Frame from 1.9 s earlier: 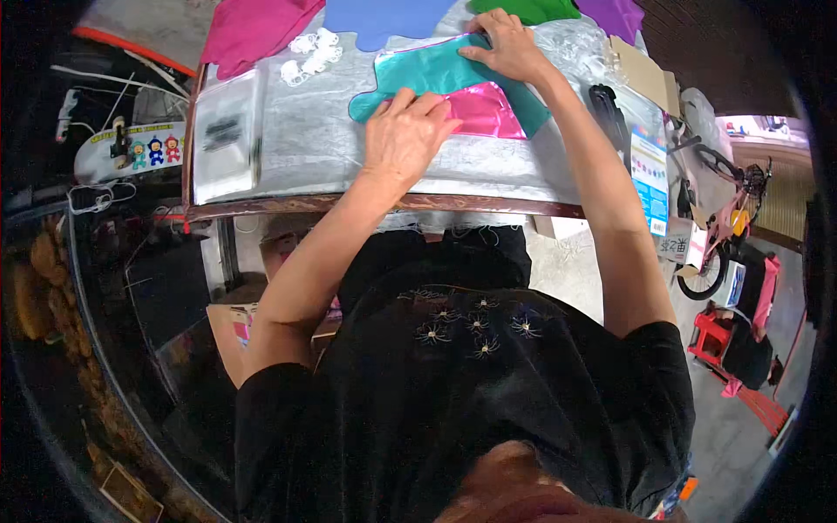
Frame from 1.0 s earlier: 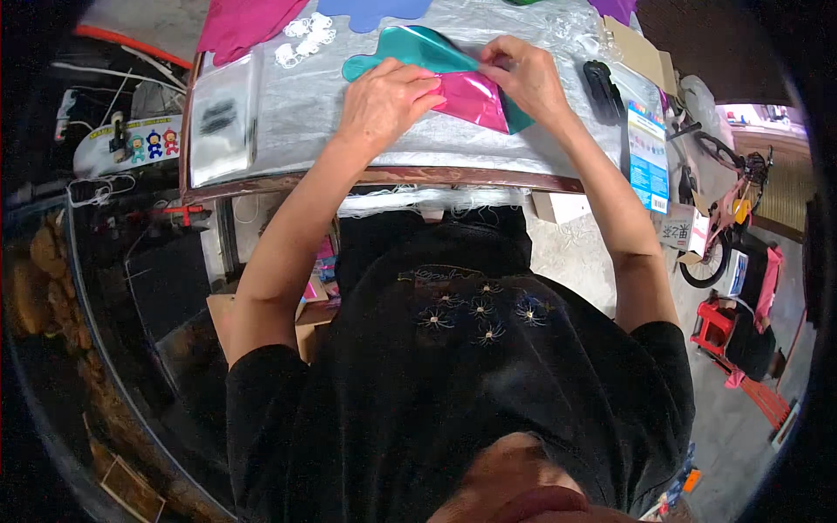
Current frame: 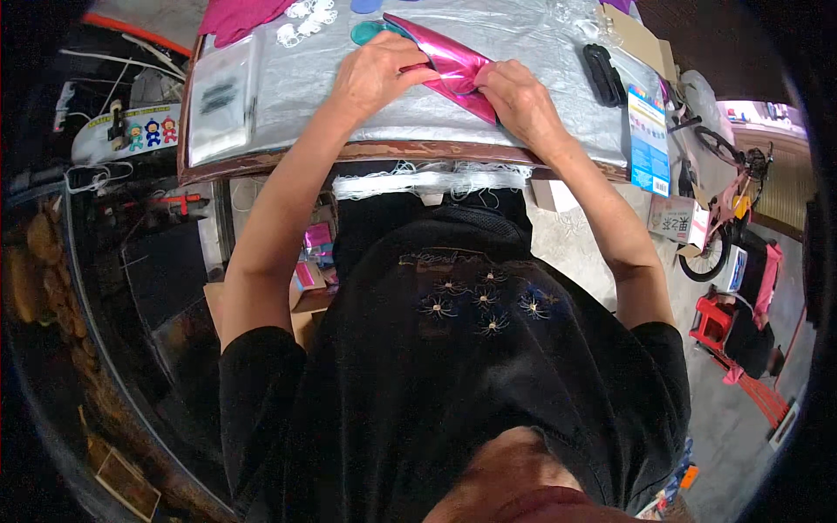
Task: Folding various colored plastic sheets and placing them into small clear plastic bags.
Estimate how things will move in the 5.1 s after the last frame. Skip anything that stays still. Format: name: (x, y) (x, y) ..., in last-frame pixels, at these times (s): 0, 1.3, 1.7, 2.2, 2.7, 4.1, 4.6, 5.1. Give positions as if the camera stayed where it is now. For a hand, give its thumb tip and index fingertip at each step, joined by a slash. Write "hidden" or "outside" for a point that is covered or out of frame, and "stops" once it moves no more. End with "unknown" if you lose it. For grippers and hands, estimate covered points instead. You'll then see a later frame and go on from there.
pink and teal foil sheet bundle: (447, 65) (470, 61) (479, 59) (483, 46) (486, 63) (486, 65) (480, 63) (485, 58)
left hand: (436, 77)/(427, 63) (450, 44)/(444, 31) (452, 42)/(453, 28) (475, 64)/(469, 52) (489, 90)/(475, 65) (501, 102)/(488, 72) (505, 106)/(489, 72) (508, 109)/(493, 74)
right hand: (486, 90)/(481, 82) (485, 107)/(475, 89) (481, 105)/(473, 92) (478, 107)/(474, 98) (507, 80)/(520, 84) (497, 67)/(532, 73) (490, 12)/(519, 21) (460, 11)/(496, 13)

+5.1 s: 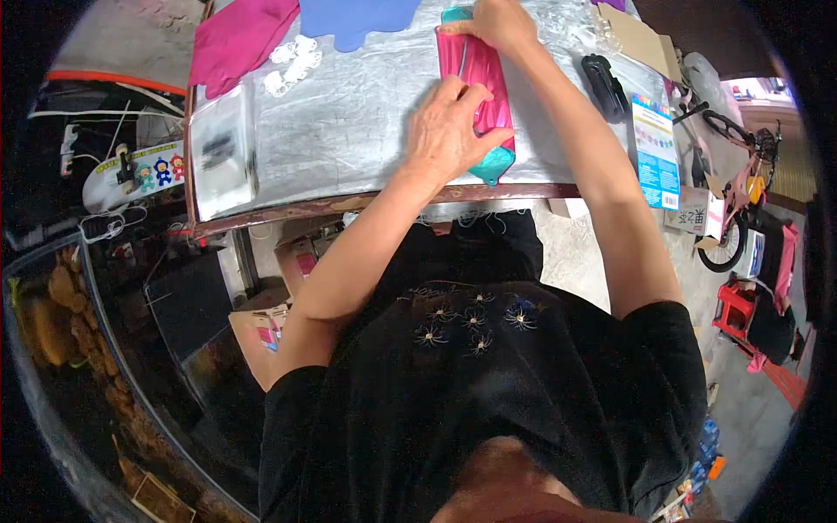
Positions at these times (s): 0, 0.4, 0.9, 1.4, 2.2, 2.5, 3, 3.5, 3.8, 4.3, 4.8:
pink and teal foil sheet bundle: (477, 81) (476, 88) (480, 95) (470, 91) (472, 91) (474, 91) (464, 74) (462, 54) stops
left hand: (505, 135)/(485, 100) (499, 132)/(480, 97) (493, 116)/(483, 90) (443, 99)/(457, 90) (436, 110)/(433, 100) (437, 106)/(443, 102) (441, 113)/(441, 103) (447, 86)/(427, 85) (446, 77)/(423, 77) (441, 74)/(420, 72) (449, 83)/(431, 84)
right hand: (445, 31)/(483, 27) (485, 57)/(522, 65) (512, 139)/(536, 129) (517, 104)/(496, 91) (519, 103)/(493, 91) (520, 102)/(495, 90) (499, 100)/(492, 85) (488, 83)/(495, 82) (487, 82)/(498, 84) (485, 85)/(498, 87) (486, 89)/(497, 88)

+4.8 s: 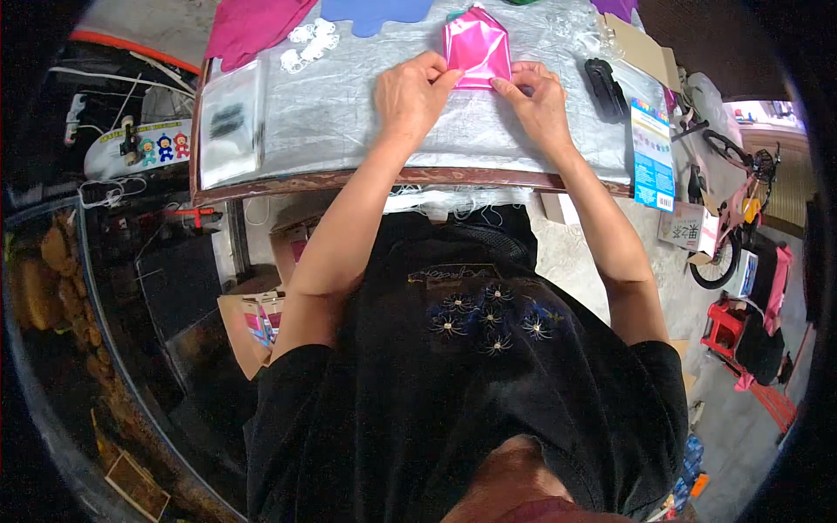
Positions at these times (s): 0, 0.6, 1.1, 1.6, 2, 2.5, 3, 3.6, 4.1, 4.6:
pink and teal foil sheet bundle: (476, 50) (482, 51) (484, 50) (489, 73) (487, 84) (469, 84) (471, 108) (465, 108) (468, 112) (470, 123)
left hand: (462, 74)/(445, 74) (463, 69)/(443, 67) (467, 43)/(444, 38) (468, 55)/(468, 56) (463, 60)/(474, 62) (437, 56)/(454, 56) (468, 90)/(466, 77) (467, 92)/(460, 81) (473, 99)/(466, 85) (468, 87)/(463, 83)
right hand: (496, 85)/(506, 85) (500, 83)/(511, 85) (496, 80)/(509, 83) (511, 109)/(516, 116) (512, 119)/(510, 125) (511, 123)/(508, 119) (509, 101)/(497, 102) (501, 103)/(500, 97) (501, 105)/(495, 109) (498, 114)/(497, 118)

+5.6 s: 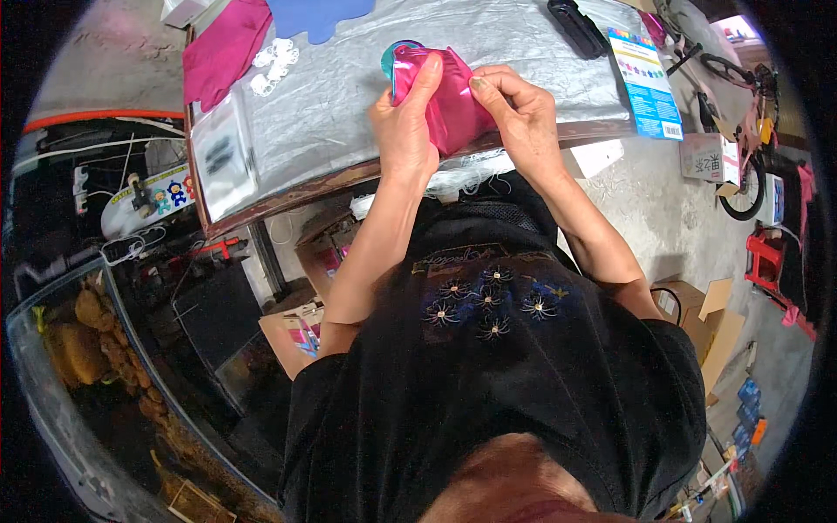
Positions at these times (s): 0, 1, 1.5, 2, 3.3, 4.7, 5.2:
pink and teal foil sheet bundle: (443, 98) (455, 98) (476, 67) (477, 68) (473, 87) (445, 67) (444, 66)
left hand: (432, 62)/(430, 63) (458, 64)/(449, 62) (456, 105)/(458, 93) (440, 72)/(421, 54) (428, 78)/(420, 49) (435, 105)/(428, 99) (436, 96)/(425, 99)
right hand: (473, 85)/(467, 92) (484, 79)/(479, 78) (516, 52)/(506, 47) (518, 62)/(511, 53) (516, 69)/(509, 64) (492, 80)/(488, 70) (480, 82)/(488, 76)

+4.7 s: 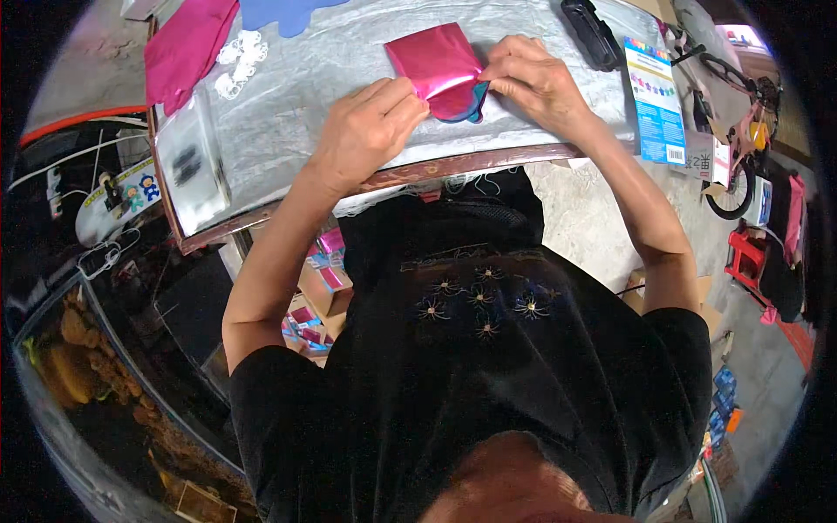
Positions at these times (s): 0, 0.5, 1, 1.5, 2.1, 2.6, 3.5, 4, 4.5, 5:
pink and teal foil sheet bundle: (438, 69) (437, 65) (436, 64) (437, 63) (430, 65) (430, 65) (443, 71) (435, 79) (443, 78) (468, 80)
left hand: (424, 113)/(417, 106) (426, 101)/(413, 103) (423, 90)/(407, 95) (423, 89)/(402, 92) (413, 92)/(385, 97) (395, 99)/(382, 101) (404, 87)/(403, 74) (340, 51)/(378, 33) (374, 49)/(404, 40) (429, 27)/(440, 29)
right hand: (491, 86)/(488, 74) (476, 86)/(486, 79) (474, 78)/(485, 75) (476, 77)/(487, 69) (467, 127)/(443, 91) (465, 115)/(441, 88) (465, 73)/(459, 58) (458, 49)/(454, 44) (468, 46)/(462, 41) (469, 55)/(472, 51)

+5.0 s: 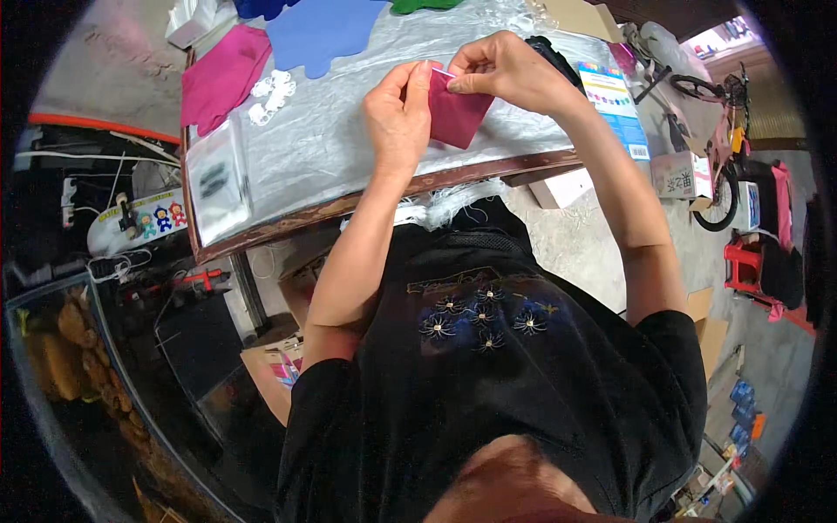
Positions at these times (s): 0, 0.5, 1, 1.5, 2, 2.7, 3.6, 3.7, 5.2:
pink and teal foil sheet bundle: (455, 107) (518, 67) (669, 134) (668, 148) (612, 114) (426, 98) (416, 101) (419, 101) (424, 99)
tan cardboard card: (581, 18) (581, 18) (579, 21) (575, 14) (507, 15) (416, 107) stops
left hand: (425, 66)/(433, 70) (510, 108)/(505, 95) (560, 18)/outside outside outside (378, 95)/(364, 76) (415, 132)/(409, 91) (419, 131)/(410, 89) (432, 121)/(425, 91)
right hand: (454, 86)/(457, 85) (551, 62)/(542, 60) (687, 153)/(681, 140) (684, 164)/(680, 154) (638, 122)/(629, 109) (444, 86)/(452, 91) (438, 89)/(447, 93) (439, 89)/(453, 89) (493, 98)/(476, 77)

